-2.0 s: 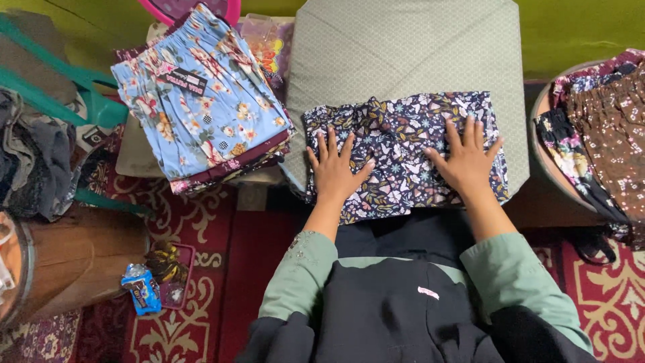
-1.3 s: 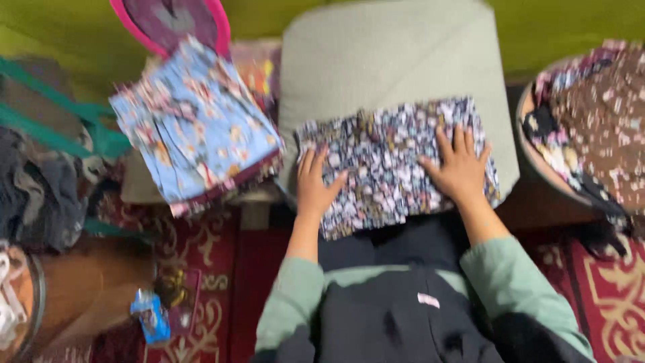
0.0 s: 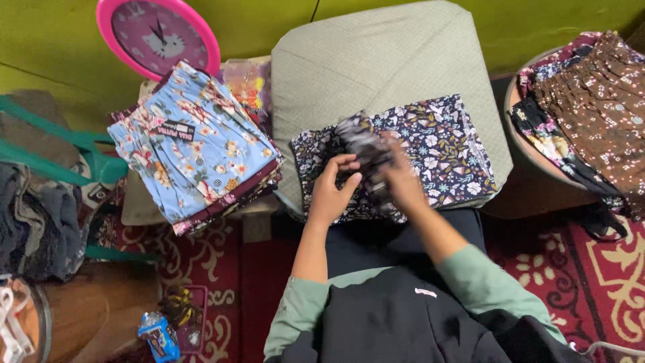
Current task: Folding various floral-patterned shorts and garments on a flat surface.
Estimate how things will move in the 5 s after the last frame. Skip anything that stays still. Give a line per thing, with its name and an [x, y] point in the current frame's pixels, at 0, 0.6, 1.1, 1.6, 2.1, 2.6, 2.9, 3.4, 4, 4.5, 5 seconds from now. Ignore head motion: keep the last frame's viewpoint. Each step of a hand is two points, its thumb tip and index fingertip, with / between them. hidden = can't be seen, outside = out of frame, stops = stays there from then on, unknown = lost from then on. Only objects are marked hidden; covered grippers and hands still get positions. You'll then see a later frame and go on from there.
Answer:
navy floral shorts: [395, 161] [390, 160] [382, 166] [388, 165] [397, 163] [395, 164] [396, 164] [391, 165] [385, 167] [388, 166] [390, 166]
left hand: [359, 176]/[355, 159] [343, 194]/[327, 171] [361, 187]/[336, 159] [362, 188]/[336, 159] [366, 188]/[340, 159] [366, 188]/[339, 158] [366, 188]/[339, 158] [364, 190]/[336, 160] [360, 192]/[334, 162] [314, 232]/[315, 204] [310, 216]/[309, 212]
right hand: [381, 173]/[387, 141] [484, 168]/[496, 130] [392, 168]/[396, 141] [391, 174]/[403, 147] [423, 118]/[425, 111] [425, 117]/[428, 113] [432, 112]/[435, 102] [373, 176]/[378, 147] [427, 166]/[437, 138] [449, 211]/[447, 178] [469, 213]/[453, 181]

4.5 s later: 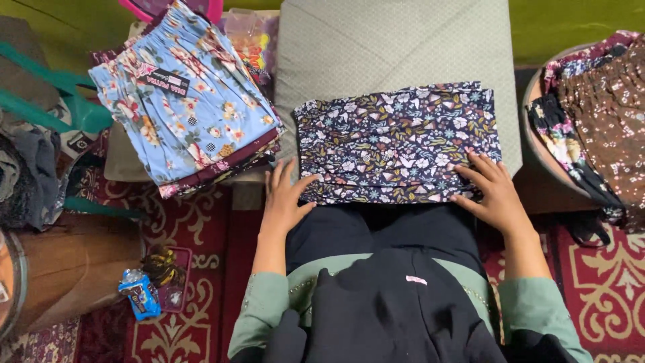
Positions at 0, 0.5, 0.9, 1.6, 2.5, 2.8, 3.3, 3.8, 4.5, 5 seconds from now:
left hand: [312, 206]/[316, 177] [310, 188]/[310, 183] [311, 187]/[311, 180] [322, 173]/[318, 168] [364, 147]/[351, 123] [370, 163]/[351, 134] stops
right hand: [452, 200]/[455, 166] [471, 204]/[460, 169] [474, 202]/[461, 171] [483, 201]/[469, 166] [408, 130]/[428, 103] [384, 155]/[395, 128] [446, 156]/[467, 135] [450, 156]/[473, 134] stops

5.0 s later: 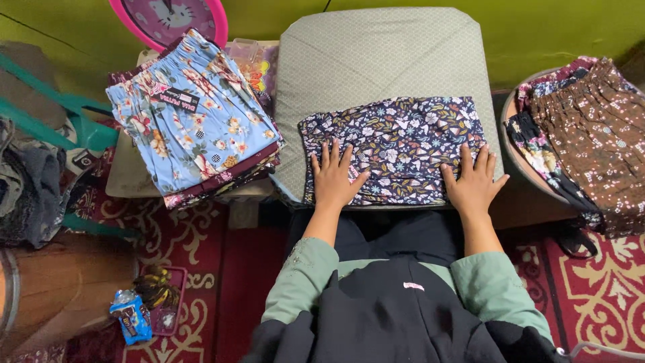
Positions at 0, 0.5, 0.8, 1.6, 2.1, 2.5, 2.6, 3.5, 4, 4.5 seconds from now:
left hand: [368, 174]/[349, 147] [359, 171]/[341, 143] [297, 168]/[307, 143] [332, 156]/[318, 148] [344, 178]/[341, 158] [366, 156]/[347, 120] [369, 155]/[348, 119] [366, 161]/[342, 129] stops
right hand: [443, 166]/[463, 146] [448, 215]/[452, 176] [468, 196]/[457, 187] [397, 166]/[402, 142] [421, 165]/[439, 141] [405, 128]/[415, 113] [401, 128]/[408, 113] [405, 173]/[418, 144] stops

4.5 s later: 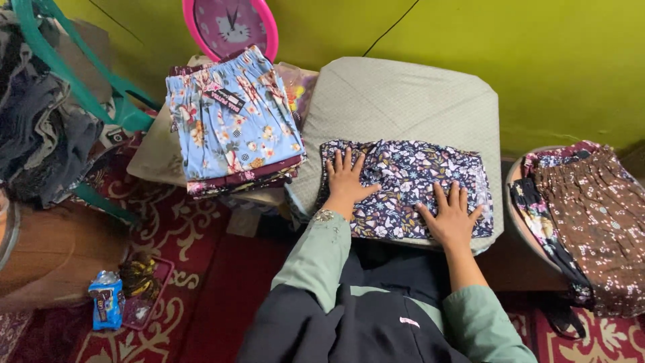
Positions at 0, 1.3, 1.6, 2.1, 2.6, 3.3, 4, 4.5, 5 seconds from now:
left hand: [380, 187]/[361, 155] [363, 183]/[344, 166] [349, 201]/[340, 191] [345, 200]/[337, 191] [345, 181]/[344, 184] [366, 207]/[352, 175] [367, 212]/[348, 169] [367, 213]/[347, 170] [368, 212]/[352, 172]
right hand: [419, 205]/[435, 184] [424, 210]/[443, 183] [347, 233]/[353, 197] [351, 247]/[352, 202] [376, 216]/[372, 210] [485, 220]/[519, 196] [418, 209]/[435, 184] [428, 214]/[458, 189] [433, 215]/[461, 194]

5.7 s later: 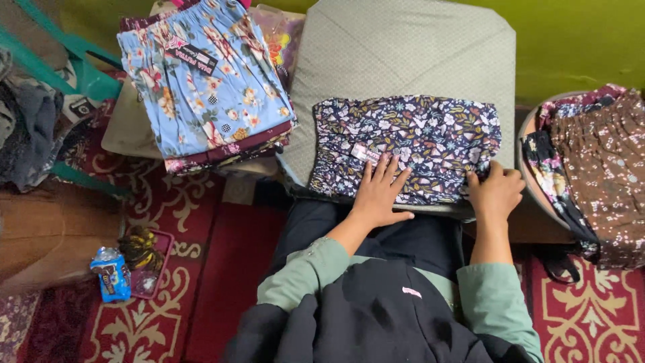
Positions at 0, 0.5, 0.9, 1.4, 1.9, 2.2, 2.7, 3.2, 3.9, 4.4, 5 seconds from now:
navy floral shorts: [405, 149] [404, 156] [367, 148] [367, 145] [368, 145] [370, 154] [377, 167] [393, 169] [392, 165] [391, 165] [399, 167]
left hand: [412, 218]/[409, 169] [366, 164]/[367, 137] [297, 148]/[329, 134] [340, 172]/[337, 132] [370, 175]/[353, 144] [369, 177]/[351, 149] [348, 135]/[364, 150] [361, 131]/[360, 141] [399, 179]/[384, 144] [401, 180]/[383, 143] [385, 160]/[361, 128]
right hand: [469, 176]/[492, 163] [472, 154]/[503, 130] [361, 160]/[372, 124] [366, 180]/[378, 151] [370, 181]/[382, 152] [406, 155]/[426, 136] [395, 199]/[379, 175] [396, 218]/[387, 208] [390, 167]/[399, 142] [389, 166]/[399, 142] [426, 155]/[445, 129]

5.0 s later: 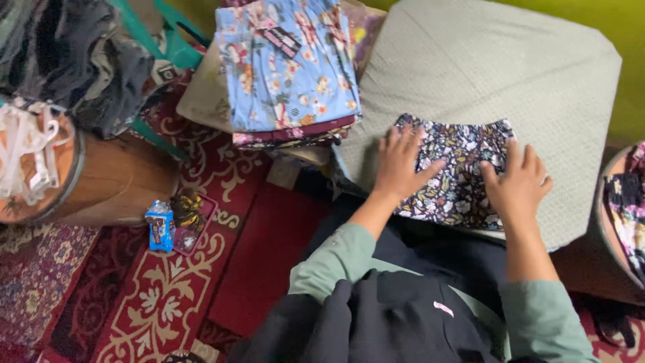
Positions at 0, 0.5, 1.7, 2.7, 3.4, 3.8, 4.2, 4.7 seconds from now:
navy floral shorts: [453, 172] [447, 173] [447, 171] [452, 188] [289, 59] [277, 75] [288, 78] [289, 76]
left hand: [442, 162]/[421, 126] [423, 171]/[395, 148] [418, 175]/[402, 157] [415, 171]/[426, 136] [222, 68]/[231, 47] [282, 58]/[248, 26] [290, 61]/[251, 29] [289, 65]/[252, 34]
right hand: [485, 165]/[512, 141] [481, 173]/[505, 162] [477, 170]/[497, 162] [495, 186]/[491, 153] [356, 59]/[350, 21] [305, 69]/[303, 32] [283, 79]/[298, 28] [283, 75]/[298, 30]

